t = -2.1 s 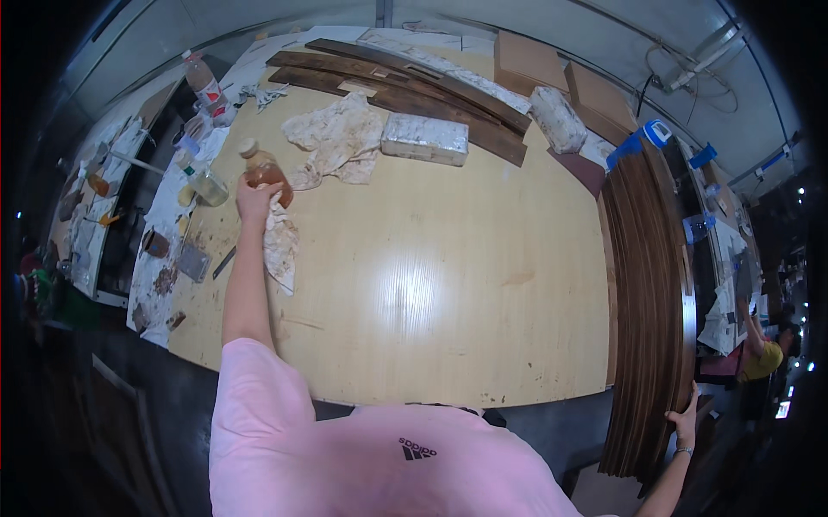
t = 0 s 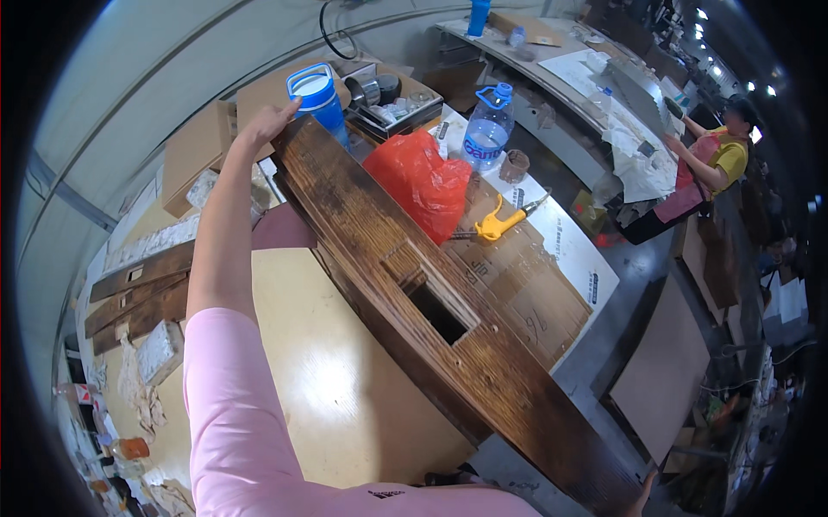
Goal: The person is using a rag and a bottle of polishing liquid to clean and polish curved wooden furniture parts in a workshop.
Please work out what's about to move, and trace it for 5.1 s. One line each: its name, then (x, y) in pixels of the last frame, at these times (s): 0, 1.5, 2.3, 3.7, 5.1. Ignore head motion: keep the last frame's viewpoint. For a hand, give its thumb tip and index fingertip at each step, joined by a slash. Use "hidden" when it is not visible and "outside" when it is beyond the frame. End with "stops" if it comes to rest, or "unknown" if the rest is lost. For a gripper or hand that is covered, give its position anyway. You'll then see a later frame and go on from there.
bundle of dark wooden boards: (433, 304) (413, 375) (403, 425) (347, 515) (294, 461)
left hand: (302, 104)/(291, 119) (287, 146)/(289, 178) (217, 265)/(228, 287) outside outside/(183, 514)

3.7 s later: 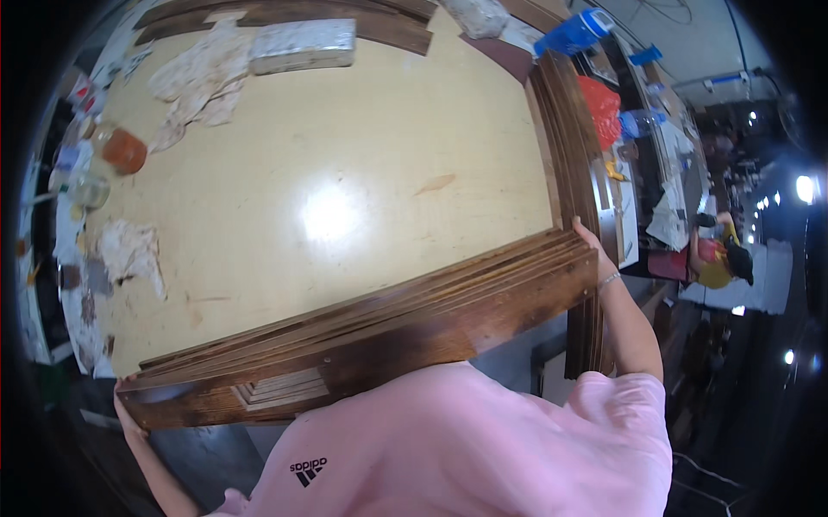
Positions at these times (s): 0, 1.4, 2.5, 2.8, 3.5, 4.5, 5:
stained white rag: (132, 253) (132, 253) (124, 213) (329, 271) (191, 303) (176, 275) (148, 258)
bundle of dark wooden boards: (375, 339) (342, 250) (324, 255) stops
left hand: (115, 379)/(128, 373) (111, 307)/(113, 293) (133, 227)/(126, 217) (303, 299)/(308, 273) (216, 307)/(195, 289) (171, 278)/(176, 249) (150, 268)/(149, 242)
right hand: (575, 215)/(545, 236) (569, 191)/(554, 177) (436, 271)/(416, 208) (435, 270)/(413, 208) (429, 266)/(411, 206) (211, 208)/(212, 200) (130, 150)/(140, 115)

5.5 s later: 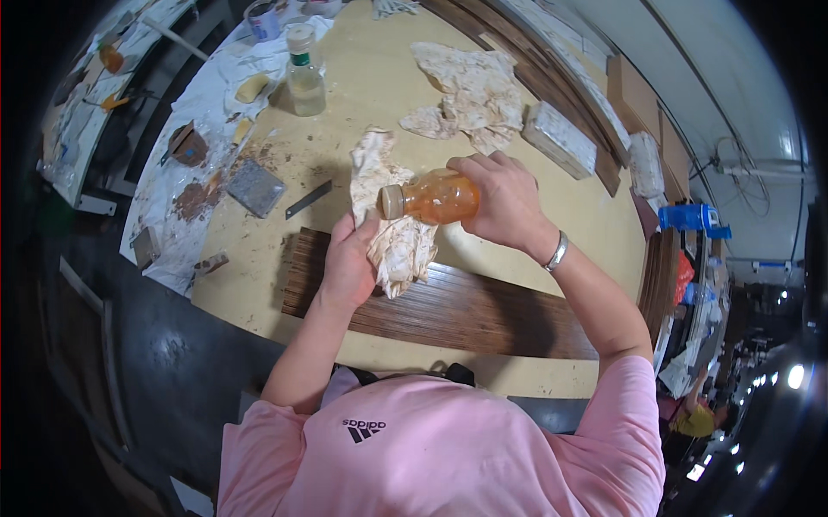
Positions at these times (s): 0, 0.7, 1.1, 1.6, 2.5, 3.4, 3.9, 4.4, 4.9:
bottle of orange polishing liquid: (437, 199) (464, 186) (417, 124) stops
stained white rag: (391, 220) (397, 232) (289, 230) (313, 254) (288, 248) (466, 293) (618, 320) (620, 311) (629, 315)
left hand: (375, 213)/(386, 192) (365, 221)/(388, 205) (277, 266)/(290, 239) (362, 296)/(362, 257) (298, 286)/(297, 264) (455, 354)/(488, 309) (591, 359)/(619, 334) (601, 351)/(621, 318) (610, 347)/(630, 325)
right hand: (472, 206)/(454, 166) (500, 192)/(486, 163) (405, 146)/(419, 104) (507, 357)/(519, 278) (493, 342)/(513, 281) (517, 335)/(546, 283) (645, 329)/(634, 311) (640, 324)/(626, 303) (627, 315)/(618, 303)

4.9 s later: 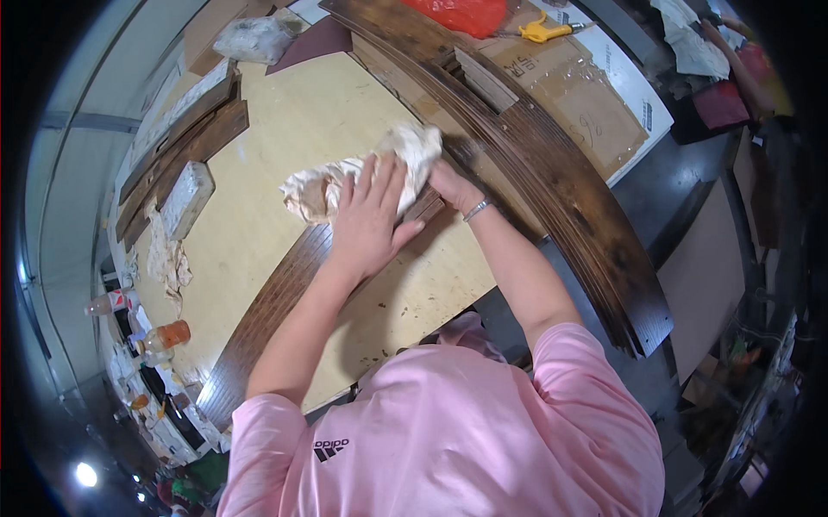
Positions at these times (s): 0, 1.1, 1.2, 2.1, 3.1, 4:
stained white rag: (365, 178) (296, 247) (301, 242) hidden (355, 200) (296, 218)
left hand: (411, 227)/(395, 173) (335, 266)/(316, 229) (335, 267)/(314, 229) unknown
right hand: (404, 153)/(387, 153) (406, 153)/(389, 141) (407, 154)/(391, 141) (408, 236)/(352, 157) (397, 143)/(368, 151) (357, 213)/(352, 142)

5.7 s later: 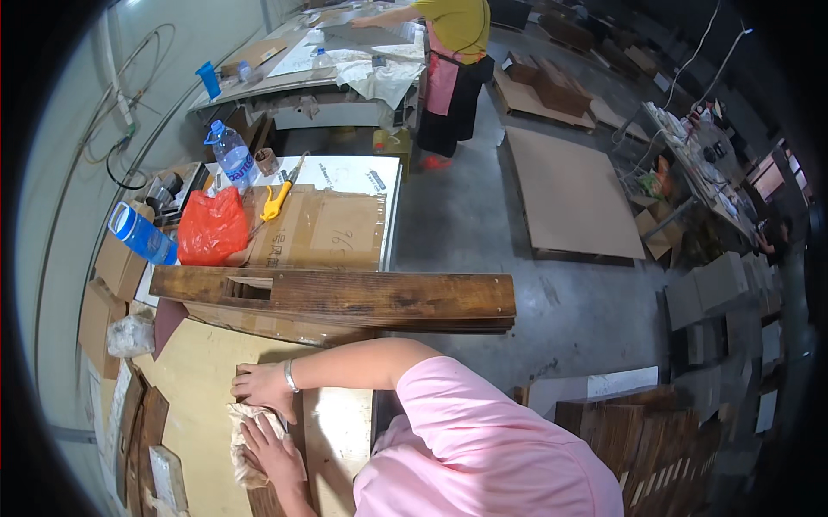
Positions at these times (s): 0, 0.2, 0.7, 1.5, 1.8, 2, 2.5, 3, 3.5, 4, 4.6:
stained white rag: (256, 445) (260, 496) outside outside outside outside (258, 514) outside outside outside outside
left hand: (284, 434)/(258, 418) (280, 488)/(254, 478) outside outside outside outside outside/(259, 515) outside outside outside outside
right hand: (298, 421)/(244, 409) (299, 420)/(239, 407) (303, 434)/(240, 426) (307, 483)/(251, 483) (313, 498)/(260, 493) (311, 495)/(255, 490) (305, 497)/(252, 487) (307, 500)/(251, 489) (306, 497)/(251, 488) (308, 492)/(255, 484) (308, 473)/(250, 474)

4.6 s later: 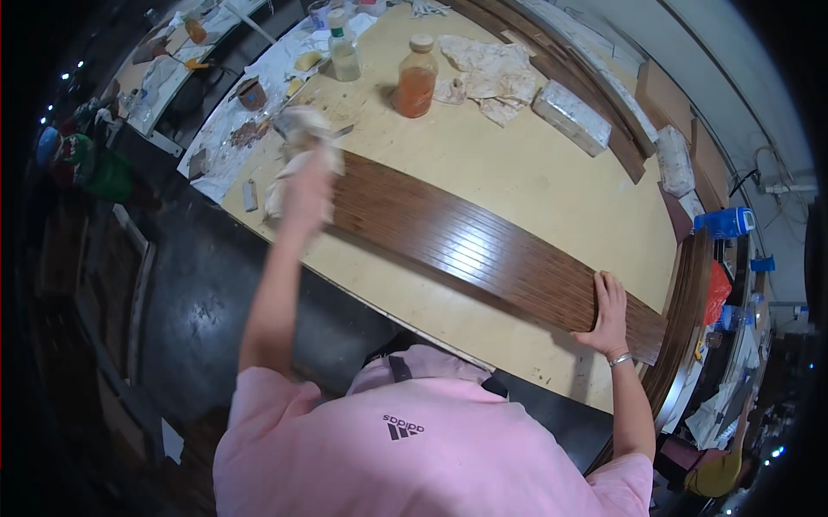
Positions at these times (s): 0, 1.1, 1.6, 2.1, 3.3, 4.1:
stained white rag: (304, 162) (285, 221) (271, 192) (304, 208) (298, 205) (286, 180)
left hand: (326, 174)/(330, 158) (269, 201)/(283, 194) (258, 187)/(275, 185) (293, 220)/(310, 222) (304, 204)/(314, 185) (272, 163)/(296, 153)
right hand: (574, 331)/(597, 271) (470, 301)/(498, 211) (411, 263)/(423, 182) (398, 261)/(430, 187) (403, 256)/(423, 184) (403, 259)/(424, 182)

